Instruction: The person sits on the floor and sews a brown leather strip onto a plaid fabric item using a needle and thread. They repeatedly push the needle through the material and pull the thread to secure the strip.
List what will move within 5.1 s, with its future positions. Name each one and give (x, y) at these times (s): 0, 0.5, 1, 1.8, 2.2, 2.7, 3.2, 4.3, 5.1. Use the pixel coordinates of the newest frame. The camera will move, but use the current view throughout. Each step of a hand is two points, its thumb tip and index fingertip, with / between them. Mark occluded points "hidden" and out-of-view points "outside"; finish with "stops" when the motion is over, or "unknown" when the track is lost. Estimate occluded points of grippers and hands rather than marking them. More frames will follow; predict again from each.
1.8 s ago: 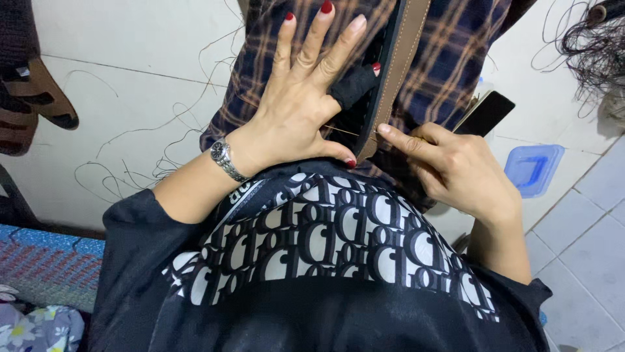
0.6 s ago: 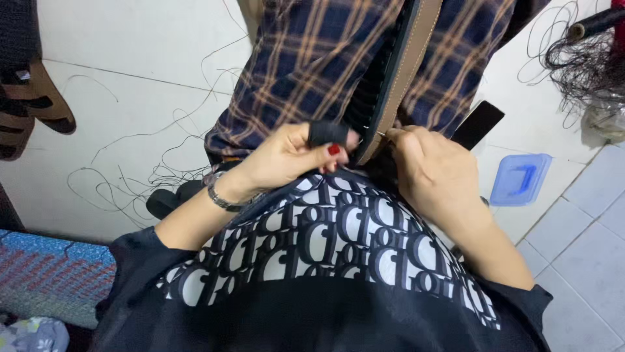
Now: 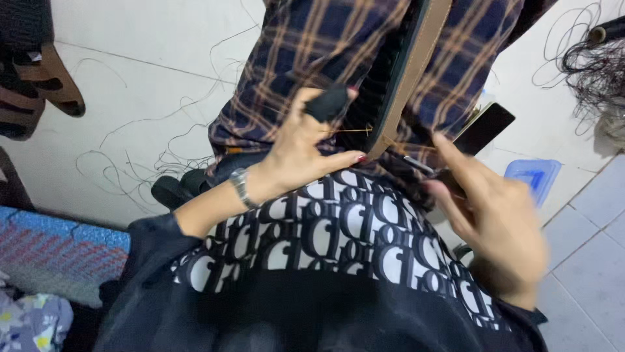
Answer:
brown leather sandal with black sole: (402, 70) (401, 78) (392, 78) (392, 78) (401, 75) (397, 83) (401, 77) (410, 81) (395, 72)
wooden-handled stitching awl: (441, 178) (428, 175) (462, 149) (524, 103) (429, 144) (420, 148) (411, 148) (422, 147) (432, 155)
tan sewing thread: (363, 131) (367, 139) (361, 130) (367, 137) (369, 135) (362, 140) (357, 140) (372, 143) (384, 136)
left hand: (356, 161)/(331, 108) (365, 174)/(353, 119) (252, 75)/(244, 99) (265, 119)/(240, 139) (372, 161)/(335, 119) (364, 176)/(329, 131) (370, 177)/(341, 120) (369, 175)/(342, 150) (368, 168)/(354, 130)
right hand: (425, 189)/(430, 138) (419, 172)/(400, 168) (535, 189)/(575, 119) (505, 95)/(512, 80) (436, 148)/(419, 123) (420, 156)/(394, 133) (405, 158)/(384, 131) (400, 190)/(395, 140) (392, 152)/(398, 144)

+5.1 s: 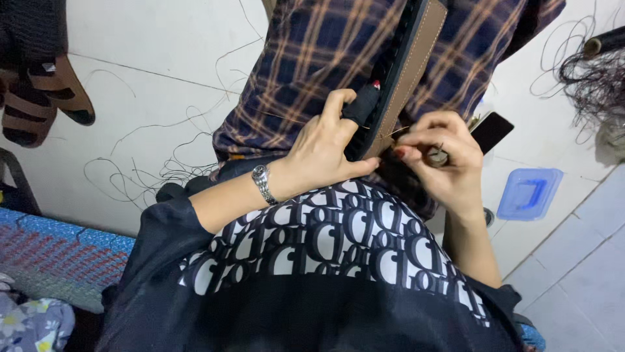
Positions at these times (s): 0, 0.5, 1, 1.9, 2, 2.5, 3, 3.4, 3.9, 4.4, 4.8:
wooden-handled stitching awl: (436, 154) (430, 159) (469, 148) (432, 154) (423, 148) (427, 149) (412, 149) (439, 145) (429, 133) (442, 147) (442, 147)
tan sewing thread: (389, 133) (396, 138) (391, 133) (352, 146) (356, 140) (364, 138) (354, 134) (364, 130) (356, 115) (355, 120) (361, 133)
left hand: (372, 165)/(359, 127) (366, 160)/(369, 100) (346, 134)/(329, 136) (109, 21)/(80, 35) (212, 27)/(154, 17) (375, 179)/(386, 83) (371, 182)/(373, 88) (341, 140)/(296, 137) (320, 137)/(329, 135) (260, 83)/(242, 70) (333, 139)/(308, 140)
right hand: (396, 148)/(402, 140) (429, 142)/(421, 122) (460, 157)/(461, 106) (419, 163)/(406, 136) (415, 154)/(394, 131) (424, 161)/(395, 129) (406, 151)/(382, 131) (470, 228)/(432, 212) (383, 133)/(394, 108) (470, 208)/(471, 204) (410, 162)/(417, 167)

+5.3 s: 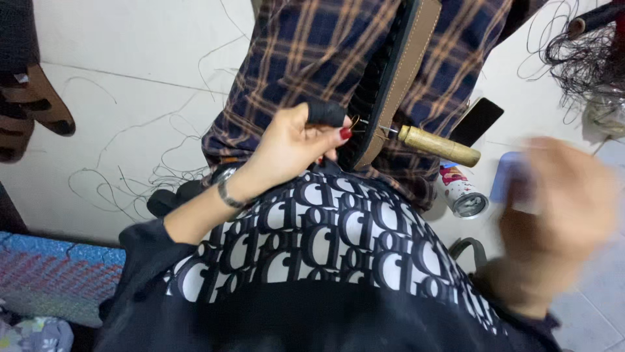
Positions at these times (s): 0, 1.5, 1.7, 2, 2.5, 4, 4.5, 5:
brown leather sandal with black sole: (396, 72) (396, 72) (396, 72) (396, 72) (390, 88) (396, 72) (396, 73) (392, 63)
wooden-handled stitching awl: (431, 143) hidden (532, 145) (469, 123) (403, 98) (419, 143) (402, 143) (400, 126)
tan sewing thread: (356, 125) (363, 122) (368, 116) (393, 123) hidden (348, 129) (344, 131) (354, 121)
left hand: (344, 140)/(352, 127) (245, 68)/(243, 62) (278, 78)/(270, 50) (350, 144)/(367, 104) (361, 181)/(312, 165) (366, 176)/(363, 87) (357, 170)/(345, 102) (347, 139)/(349, 116)

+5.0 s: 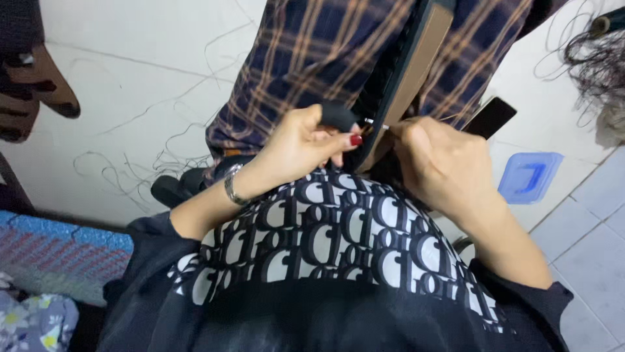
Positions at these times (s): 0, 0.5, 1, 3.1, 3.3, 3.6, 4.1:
brown leather sandal with black sole: (406, 76) (406, 76) (406, 74) (406, 89) stops
wooden-handled stitching awl: (410, 135) (413, 133) (460, 186) (550, 106) (449, 146) (433, 148) (426, 153)
tan sewing thread: (363, 131) (358, 117) (375, 128) (392, 138) (362, 138) stops
left hand: (355, 149)/(358, 124) (348, 130)/(350, 112) (362, 163)/(343, 115) (292, 143)/(305, 144) (239, 64)/(199, 45) (377, 182)/(331, 123) (376, 184)/(356, 115)
right hand: (402, 143)/(403, 136) (398, 138)/(389, 124) (451, 202)/(437, 151) (515, 84)/(523, 71) (442, 152)/(433, 123) (420, 155)/(402, 131) (420, 172)/(396, 130)

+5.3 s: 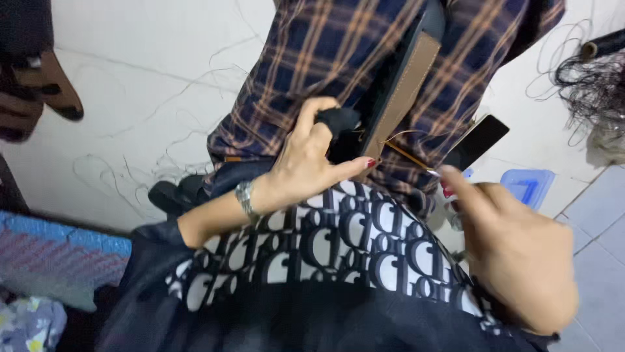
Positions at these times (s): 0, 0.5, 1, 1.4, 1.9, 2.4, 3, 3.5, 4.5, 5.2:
brown leather sandal with black sole: (400, 88) (407, 91) (404, 96) (404, 96) (404, 96) (409, 99) (404, 99) (409, 98) (413, 94) (428, 98)
wooden-handled stitching awl: (467, 194) (441, 191) (544, 175) (501, 133) (504, 158) (434, 146) (417, 145) (422, 144) (447, 167) (575, 186)
tan sewing thread: (389, 142) (386, 140) (388, 136) (397, 141) (378, 133) (365, 135) (355, 138) (364, 136) (386, 132) (389, 131)
left hand: (370, 164)/(346, 127) (374, 176)/(363, 114) (291, 92)/(283, 75) (357, 143)/(323, 141) (210, 63)/(186, 73) (370, 185)/(399, 73) (373, 187)/(371, 95) (352, 157)/(367, 143) (377, 173)/(353, 131) (249, 71)/(213, 65)
right hand: (450, 201)/(439, 157) (426, 172)/(417, 161) (491, 171)/(497, 121) (469, 147)/(459, 153) (489, 141)/(477, 117) (435, 158)/(402, 130) (409, 156)/(388, 129) (414, 144)/(419, 149) (428, 178)/(424, 182) unknown

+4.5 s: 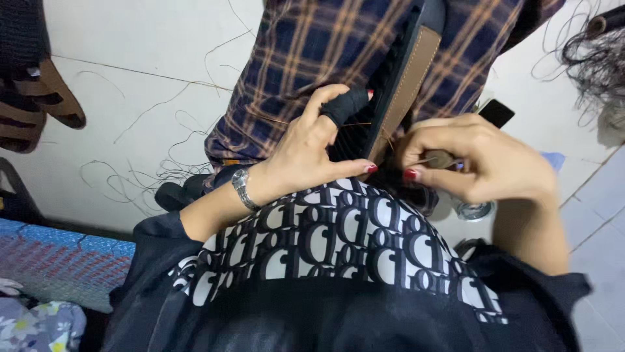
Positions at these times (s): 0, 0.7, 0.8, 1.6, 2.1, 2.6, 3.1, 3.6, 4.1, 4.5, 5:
wooden-handled stitching awl: (437, 159) (566, 172) (591, 174) (537, 99) (431, 134) (410, 135) (410, 131) (456, 180) (439, 156) (456, 144) (488, 122)
tan sewing thread: (375, 127) (380, 126) (385, 131) (383, 130) (356, 130) (351, 133) (431, 110) (377, 127) (388, 126) (387, 127) (396, 127)
left hand: (369, 169)/(344, 128) (236, 75)/(199, 71) (251, 80)/(225, 62) (245, 149)/(243, 146) (356, 175)/(346, 104) (365, 181)/(380, 68) (339, 145)/(355, 128) (364, 156)/(348, 100) (363, 150)/(357, 103) (234, 72)/(207, 64) (368, 141)/(323, 138)

